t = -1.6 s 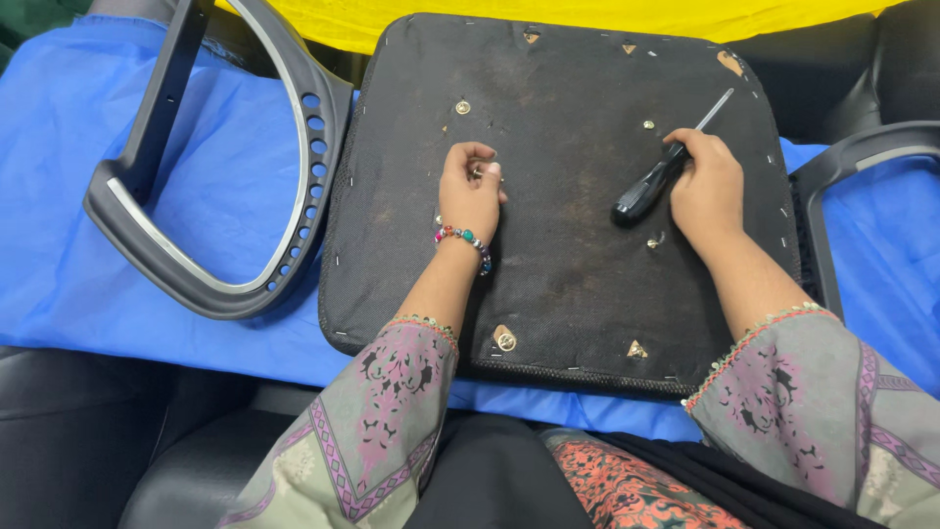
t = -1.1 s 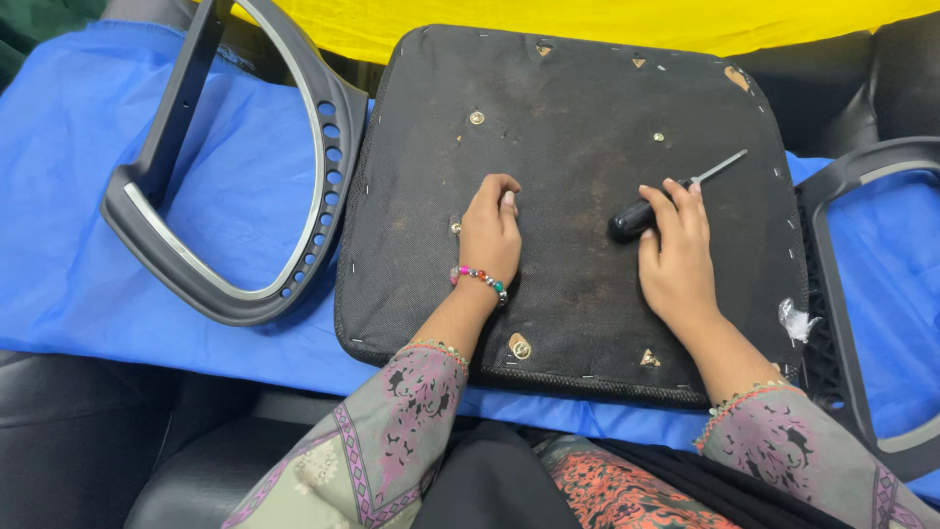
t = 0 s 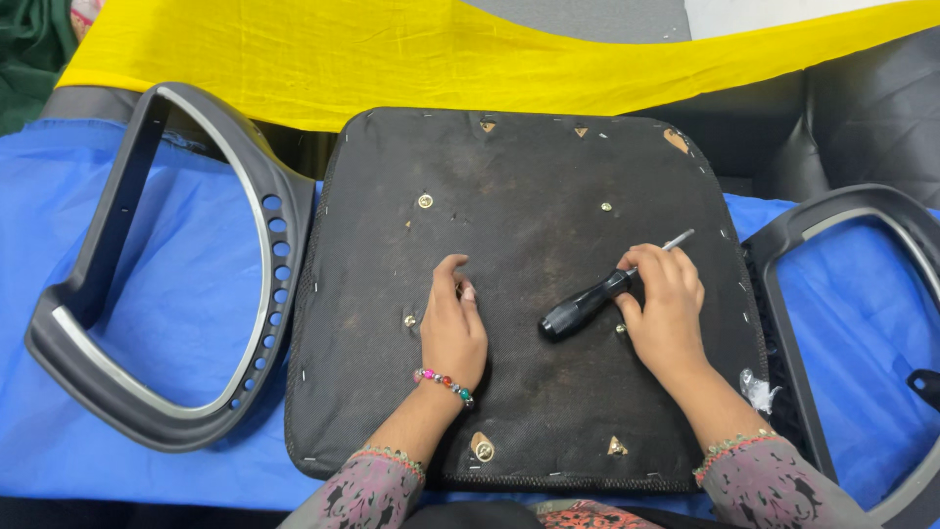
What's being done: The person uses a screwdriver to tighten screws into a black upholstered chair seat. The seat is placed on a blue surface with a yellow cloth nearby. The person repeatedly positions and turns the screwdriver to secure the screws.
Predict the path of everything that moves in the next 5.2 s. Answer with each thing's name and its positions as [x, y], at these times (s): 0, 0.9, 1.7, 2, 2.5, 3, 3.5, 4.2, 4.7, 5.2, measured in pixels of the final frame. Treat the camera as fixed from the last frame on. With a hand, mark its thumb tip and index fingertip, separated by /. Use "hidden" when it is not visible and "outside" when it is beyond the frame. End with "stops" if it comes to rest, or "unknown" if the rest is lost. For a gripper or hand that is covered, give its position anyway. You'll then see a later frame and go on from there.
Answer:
black-handled screwdriver: [605, 289] [583, 213] [557, 229] [554, 226] [555, 222] [564, 212] [560, 212] [557, 218] stops
left hand: [465, 288]/[460, 255] [479, 132]/[447, 79] [486, 128]/[482, 123] [471, 128]/[467, 116] [466, 126]/[460, 121] [464, 127]/[458, 113] [472, 131]/[468, 123] [477, 139]/[469, 141] [487, 137]/[469, 141] [480, 139]/[472, 137]
right hand: [617, 297]/[625, 267] [550, 178]/[571, 149] [523, 192]/[535, 157] [522, 189]/[532, 170] [524, 187]/[530, 175] [531, 179]/[535, 168] [527, 181]/[532, 169] [524, 188]/[532, 177] stops

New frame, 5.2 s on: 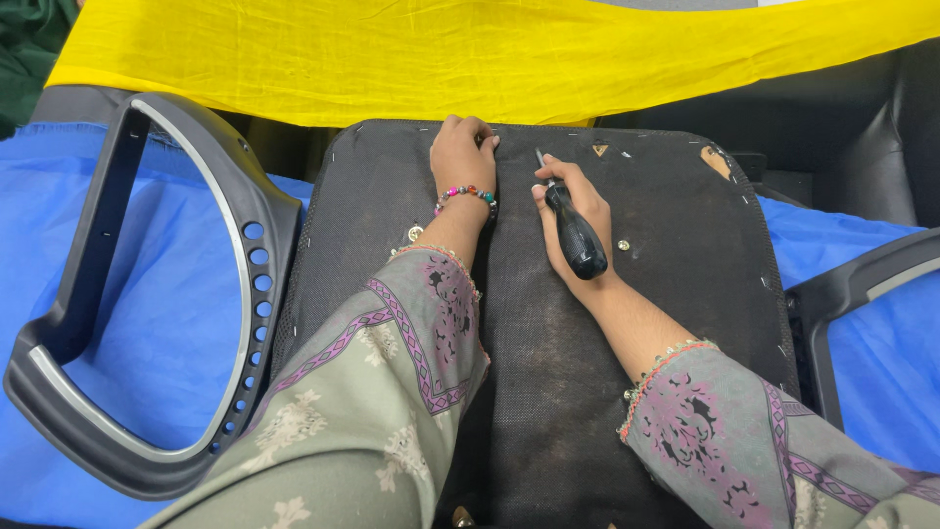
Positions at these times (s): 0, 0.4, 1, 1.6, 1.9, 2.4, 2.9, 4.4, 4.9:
black-handled screwdriver: [566, 217] [564, 215] [563, 209] [565, 217] [564, 217] [569, 212] [615, 151] [583, 188] [580, 186]
left hand: [494, 140]/[486, 137] [495, 140]/[480, 130] [496, 127]/[485, 118] [492, 139]/[489, 131] [495, 135]/[491, 124] [488, 129]/[480, 122] [497, 129]/[487, 124] stops
right hand: [536, 188]/[541, 175] [534, 186]/[540, 173] [534, 180]/[539, 168] [534, 190]/[539, 175] [535, 189]/[539, 178] [540, 183]/[549, 159] [556, 133]/[561, 138] [531, 152]/[537, 140] [532, 156]/[537, 145]

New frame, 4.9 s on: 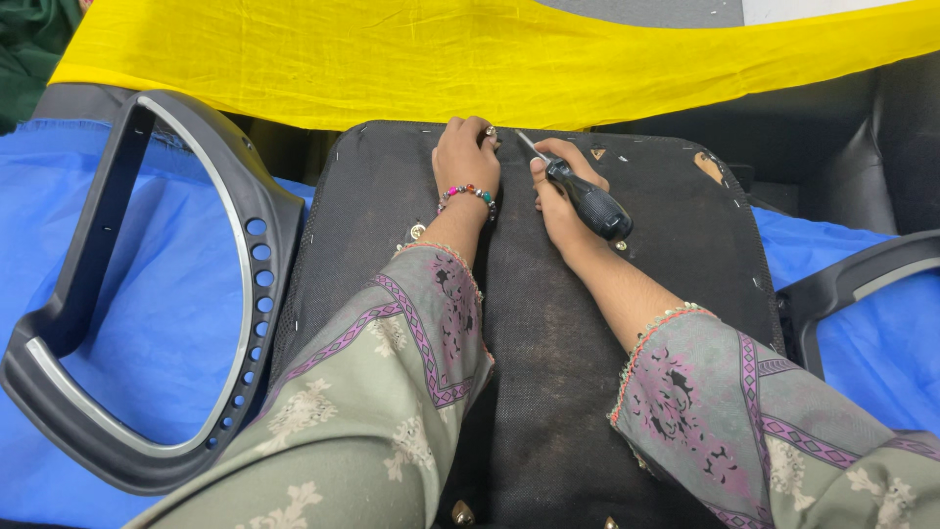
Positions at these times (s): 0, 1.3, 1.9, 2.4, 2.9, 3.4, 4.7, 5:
black-handled screwdriver: [576, 188] [572, 189] [573, 191] [563, 193] [528, 189] stops
right hand: [530, 159]/[535, 149] [529, 162]/[533, 151] [529, 164]/[534, 151] [533, 166]/[532, 148] [545, 175]/[535, 169] stops

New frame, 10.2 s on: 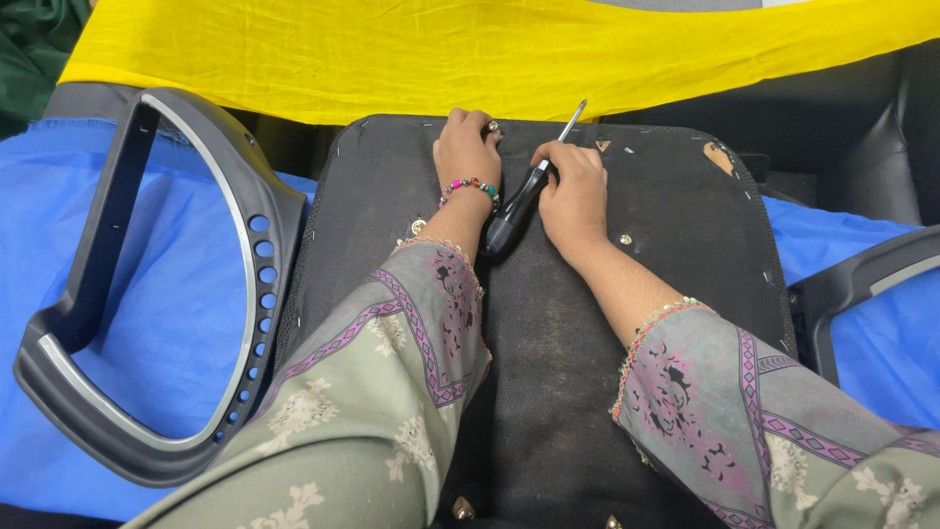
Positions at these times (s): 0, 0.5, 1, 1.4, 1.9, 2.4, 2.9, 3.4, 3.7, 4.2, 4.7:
left hand: [494, 132]/[489, 127] [498, 128]/[486, 129] [508, 134]/[482, 108] [497, 125]/[491, 125] [506, 136]/[481, 104] [502, 125]/[484, 134] [495, 130]/[487, 130] [502, 128]/[482, 127] [495, 132]/[492, 126] [506, 126]/[481, 126] [503, 123]/[477, 111]

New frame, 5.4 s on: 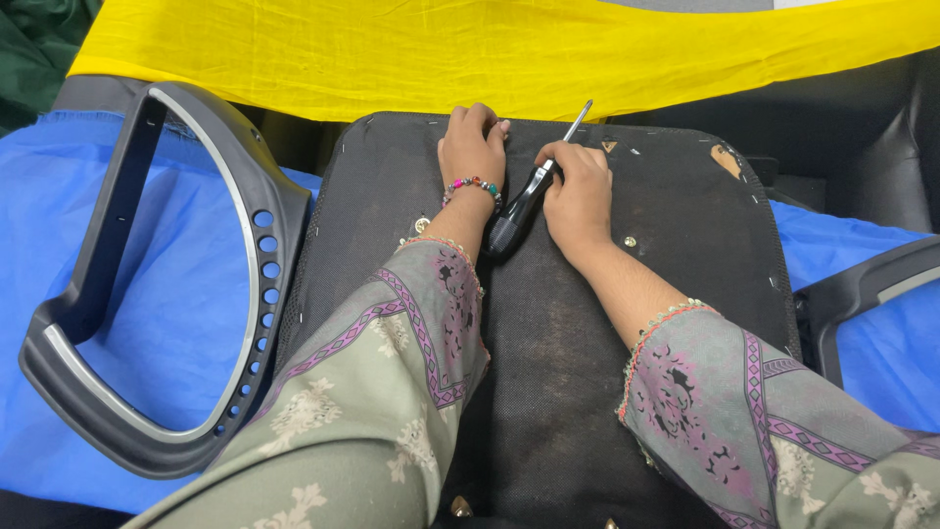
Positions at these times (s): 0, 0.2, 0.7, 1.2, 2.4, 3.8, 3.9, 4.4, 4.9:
left hand: [502, 123]/[493, 127] [495, 122]/[500, 112] [495, 124]/[497, 117] [508, 129]/[487, 116] [499, 124]/[503, 121] [513, 122]/[488, 100] [505, 123]/[487, 139] [498, 126]/[490, 130] [504, 122]/[487, 122]
right hand: [552, 169]/[542, 165] [552, 167]/[546, 164] [533, 151]/[553, 128] [520, 164]/[537, 139] stops

